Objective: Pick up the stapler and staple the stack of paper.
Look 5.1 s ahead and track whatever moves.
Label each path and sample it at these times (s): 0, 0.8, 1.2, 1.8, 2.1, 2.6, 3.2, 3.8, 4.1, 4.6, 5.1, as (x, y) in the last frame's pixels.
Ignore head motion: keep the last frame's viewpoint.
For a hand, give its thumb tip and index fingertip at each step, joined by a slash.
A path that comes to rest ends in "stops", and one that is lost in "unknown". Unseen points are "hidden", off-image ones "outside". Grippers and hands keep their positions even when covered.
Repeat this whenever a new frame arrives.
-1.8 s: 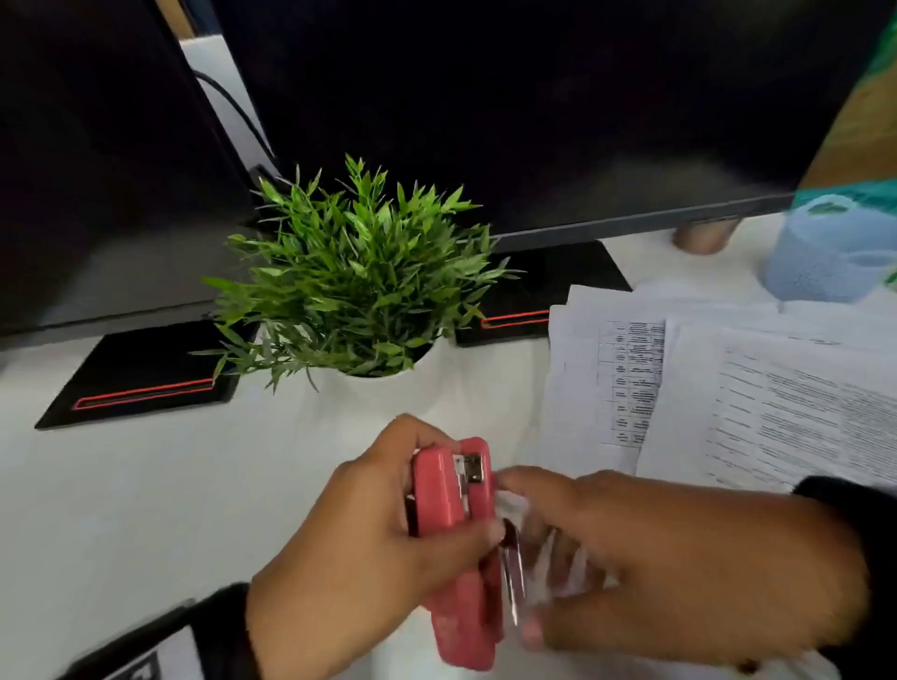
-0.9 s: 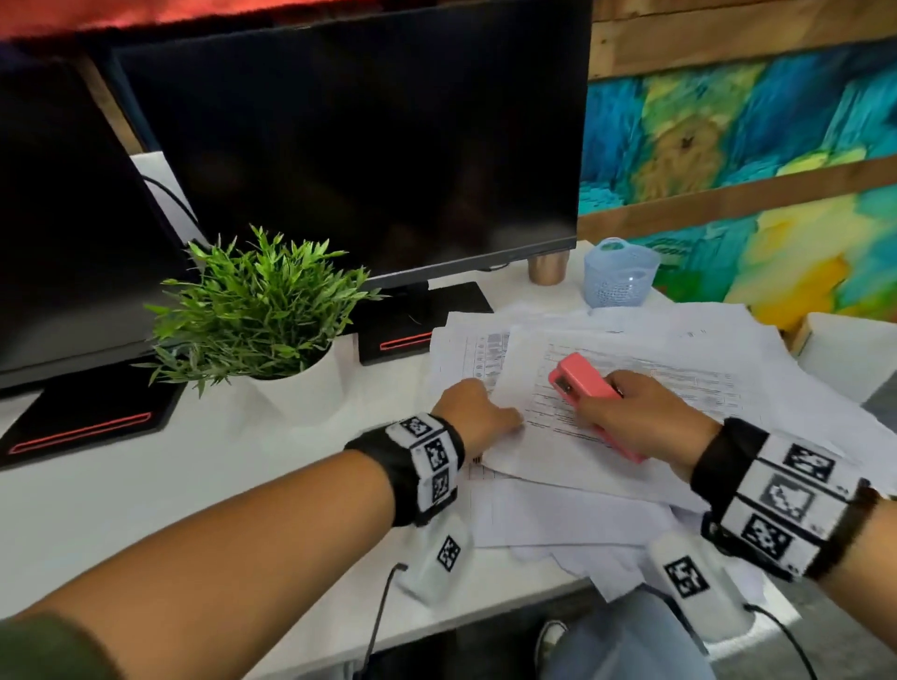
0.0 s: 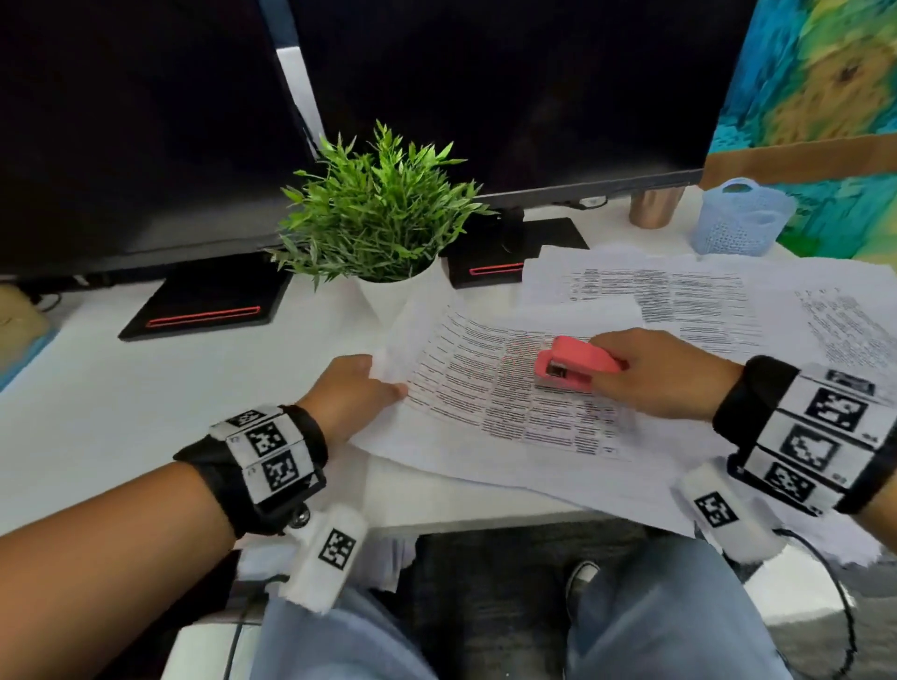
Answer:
pink stapler: (596, 367) (479, 435) (472, 434) (476, 369) (457, 391) (441, 400) (421, 405) (414, 405) (410, 408) (414, 410) (459, 413)
stack of printed sheets: (512, 393) (336, 428) (330, 434) (339, 446) (323, 454) (286, 463) stops
left hand: (412, 386)/(404, 380) (200, 449)/(181, 455) (270, 428)/(246, 362) (440, 421)/(409, 357) (400, 459)/(406, 382) (428, 459)/(407, 367) (430, 459)/(410, 373) (426, 449)/(418, 383) (426, 449)/(417, 390) (428, 448)/(418, 384) (427, 447)/(412, 373)
right hand: (581, 377)/(598, 385) (483, 395)/(436, 410) (443, 432)/(469, 435) (461, 368)/(482, 360) (452, 395)/(460, 378) (421, 418)/(434, 392) (402, 421)/(409, 393) (399, 420)/(410, 394) (397, 421)/(410, 406) (399, 421)/(408, 403) (402, 420)/(427, 420)

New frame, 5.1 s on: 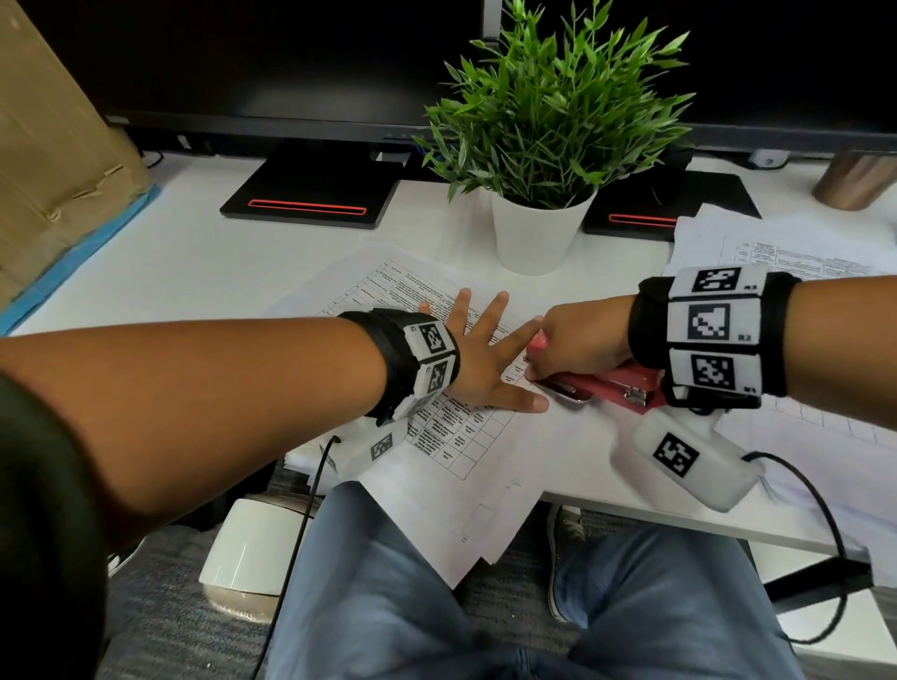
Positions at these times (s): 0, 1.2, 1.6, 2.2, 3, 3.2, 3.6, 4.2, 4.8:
pink stapler: (596, 379) (587, 366) (609, 363) (611, 359) (604, 353) (600, 353) (595, 356) (568, 333) (591, 355)
left hand: (546, 406)/(534, 319) (518, 363)/(519, 358) (474, 368)/(472, 364) (500, 358)/(489, 368) (544, 401)/(542, 328) (546, 403)/(541, 331) (546, 403)/(541, 328) (542, 407)/(530, 357) (544, 404)/(536, 324)
right hand: (524, 371)/(553, 377) (511, 332)/(536, 328) (548, 338)/(562, 329) (554, 353)/(563, 331) (542, 353)/(555, 320) (538, 352)/(550, 321) (533, 347)/(548, 324) (520, 349)/(507, 325) (527, 344)/(538, 312)

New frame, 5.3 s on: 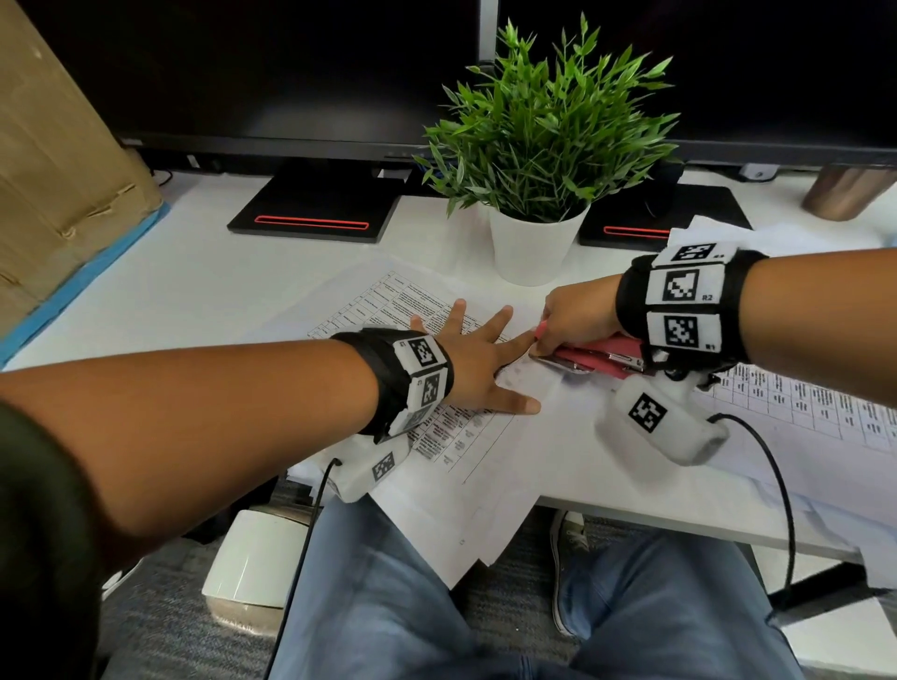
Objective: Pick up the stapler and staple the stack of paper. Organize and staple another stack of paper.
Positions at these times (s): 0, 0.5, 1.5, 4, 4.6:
left hand: (541, 409)/(535, 332) (528, 355)/(520, 319) (495, 365)/(496, 364) unknown
right hand: (530, 350)/(557, 358) (527, 321)/(544, 304) (519, 332)/(539, 304) unknown

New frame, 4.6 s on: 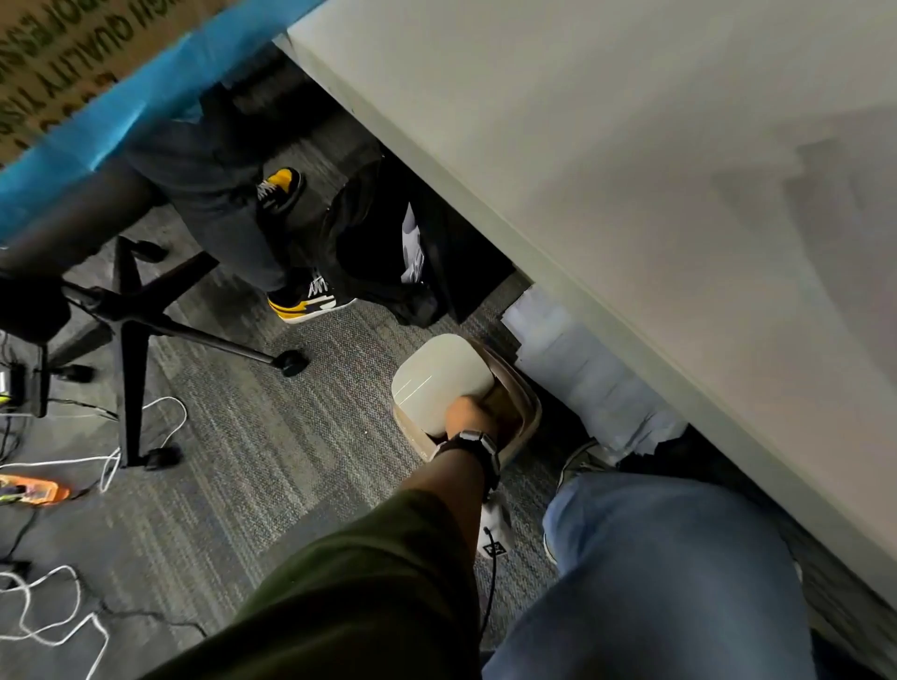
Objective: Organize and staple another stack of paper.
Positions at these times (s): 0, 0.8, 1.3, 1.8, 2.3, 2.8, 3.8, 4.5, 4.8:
stack of printed sheets: (848, 252) (848, 252) (848, 252) (848, 252) (816, 300) (769, 330) outside outside outside

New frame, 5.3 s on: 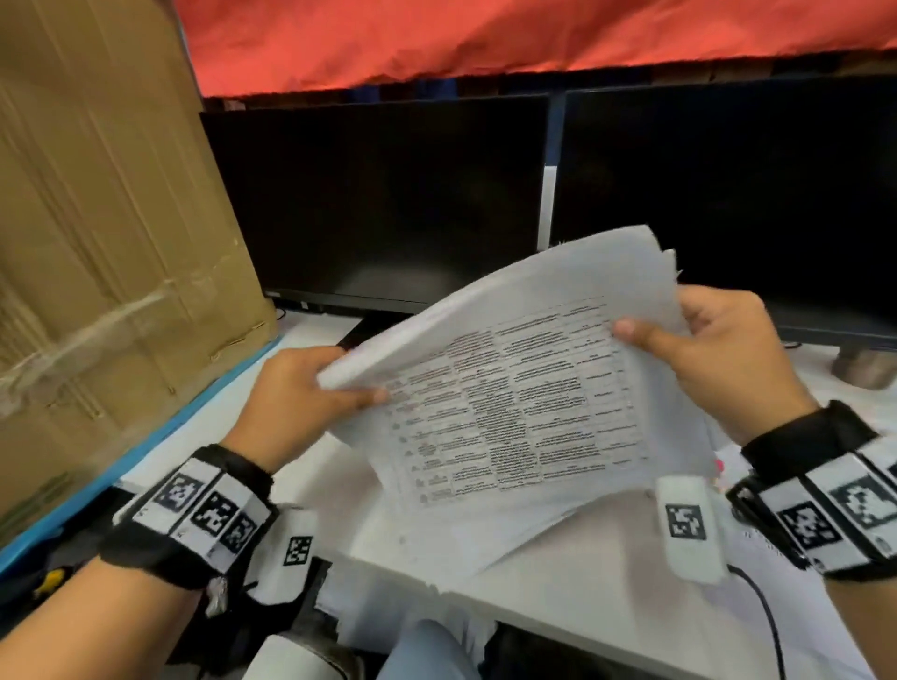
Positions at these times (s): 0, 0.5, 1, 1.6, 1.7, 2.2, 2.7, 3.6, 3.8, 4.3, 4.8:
stack of printed sheets: (512, 407) (505, 425) (513, 428) (483, 439) (488, 443) (474, 356) (501, 380) (489, 432) (489, 430) (492, 478) (490, 477)
left hand: (392, 391)/(378, 375) (384, 371)/(381, 351) (412, 387)/(414, 365) (407, 385)/(405, 370) (412, 377)/(414, 362) (389, 358)/(376, 325) (447, 354)/(436, 328) (407, 344)/(404, 331) (411, 348)/(412, 339) (343, 401)/(390, 407) (336, 421)/(370, 422)
right hand: (614, 325)/(614, 305) (630, 401)/(634, 361) (603, 394)/(608, 350) (481, 400)/(484, 291) (469, 402)/(467, 342) (544, 317)/(546, 292) (573, 345)/(574, 301) (564, 363)/(586, 327) (544, 371)/(563, 346) (523, 397)/(534, 398) (515, 401)/(513, 393)

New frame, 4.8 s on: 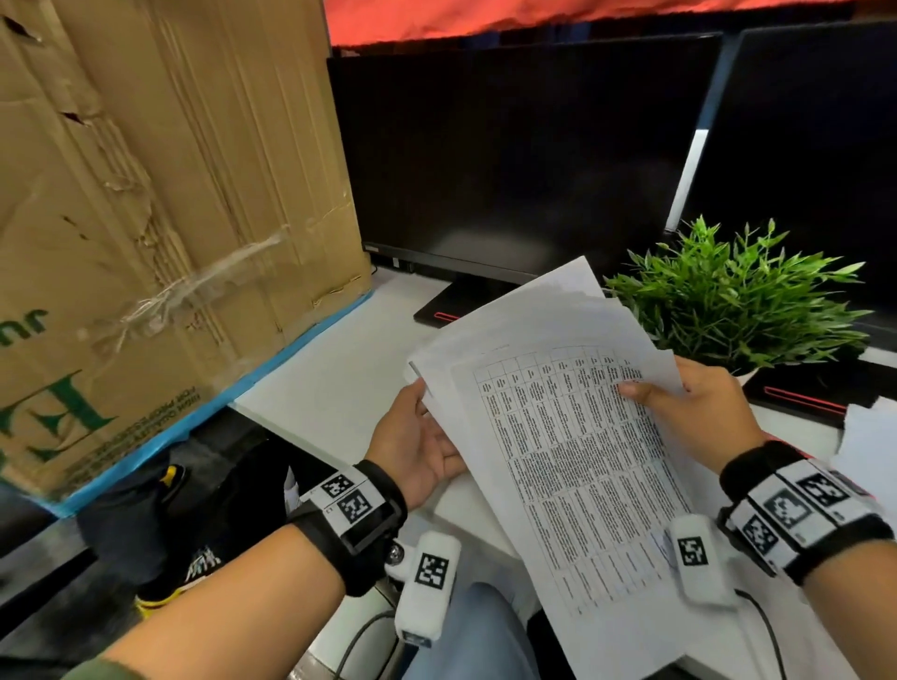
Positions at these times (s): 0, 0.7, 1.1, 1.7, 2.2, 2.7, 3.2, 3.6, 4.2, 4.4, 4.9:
stack of printed sheets: (575, 463) (577, 466) (599, 478) (582, 496) (592, 486) (604, 463) (609, 456) (633, 432) (619, 412) (629, 425) (594, 492)
bunch of mostly blank sheets: hidden hidden hidden hidden hidden (474, 493) (505, 526) (512, 527) (487, 527) (501, 515) (342, 342)
left hand: (431, 380)/(462, 386) (454, 391)/(464, 397) (435, 411)/(443, 407) (451, 409)/(441, 399) (410, 399)/(427, 407) (417, 396)/(429, 409) (456, 446)/(416, 387) (435, 442)/(413, 395) (397, 416)/(406, 424) (446, 442)/(434, 428) (262, 337)/(245, 335)
right hand: (622, 389)/(622, 379) (618, 387)/(625, 396) (644, 389)/(674, 411) (608, 415)/(608, 399) (631, 406)/(630, 386) (648, 382)/(648, 367) (643, 378)/(642, 371) (684, 363)/(690, 351) (670, 346)/(671, 325) (670, 356)/(680, 344) (633, 423)/(635, 416)

